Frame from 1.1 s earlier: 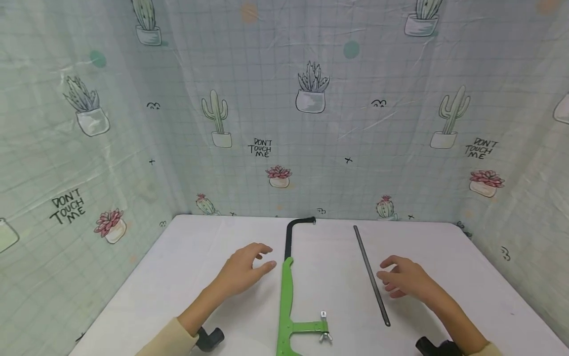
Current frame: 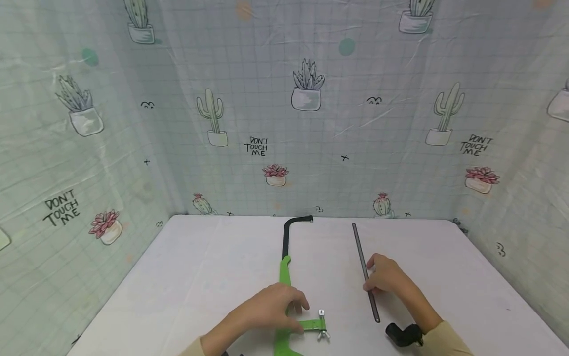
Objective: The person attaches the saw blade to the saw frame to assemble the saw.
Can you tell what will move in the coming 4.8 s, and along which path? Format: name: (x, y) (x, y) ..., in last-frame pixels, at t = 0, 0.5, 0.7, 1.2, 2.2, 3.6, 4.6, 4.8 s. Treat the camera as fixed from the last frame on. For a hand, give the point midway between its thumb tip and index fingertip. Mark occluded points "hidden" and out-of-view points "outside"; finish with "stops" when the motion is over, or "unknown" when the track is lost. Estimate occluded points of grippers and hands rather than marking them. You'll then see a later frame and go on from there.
thin metal saw blade: (365, 273) (366, 272) (365, 272) (365, 271) (345, 260) (324, 261) stops
right hand: (366, 279) (367, 284) (368, 284) (367, 281) (345, 270) (326, 271) stops

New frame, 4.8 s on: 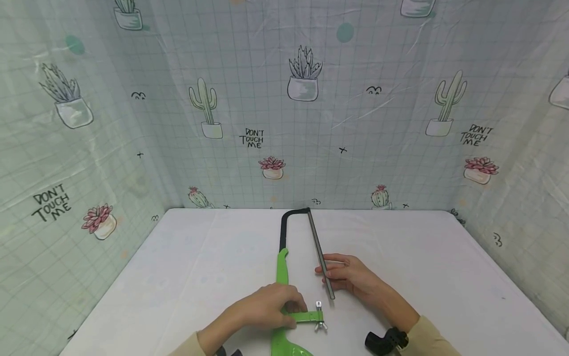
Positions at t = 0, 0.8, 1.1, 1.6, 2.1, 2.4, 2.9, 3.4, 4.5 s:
right hand: (323, 265) (322, 266) (322, 266) (321, 269) (318, 271) (318, 273) stops

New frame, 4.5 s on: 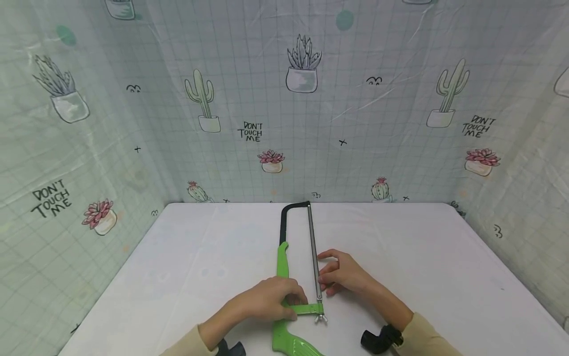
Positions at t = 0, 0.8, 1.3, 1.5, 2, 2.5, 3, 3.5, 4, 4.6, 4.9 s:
right hand: (317, 270) (317, 271) (317, 272) (317, 272) (317, 271) (323, 284) (328, 312) (326, 324) (324, 330) stops

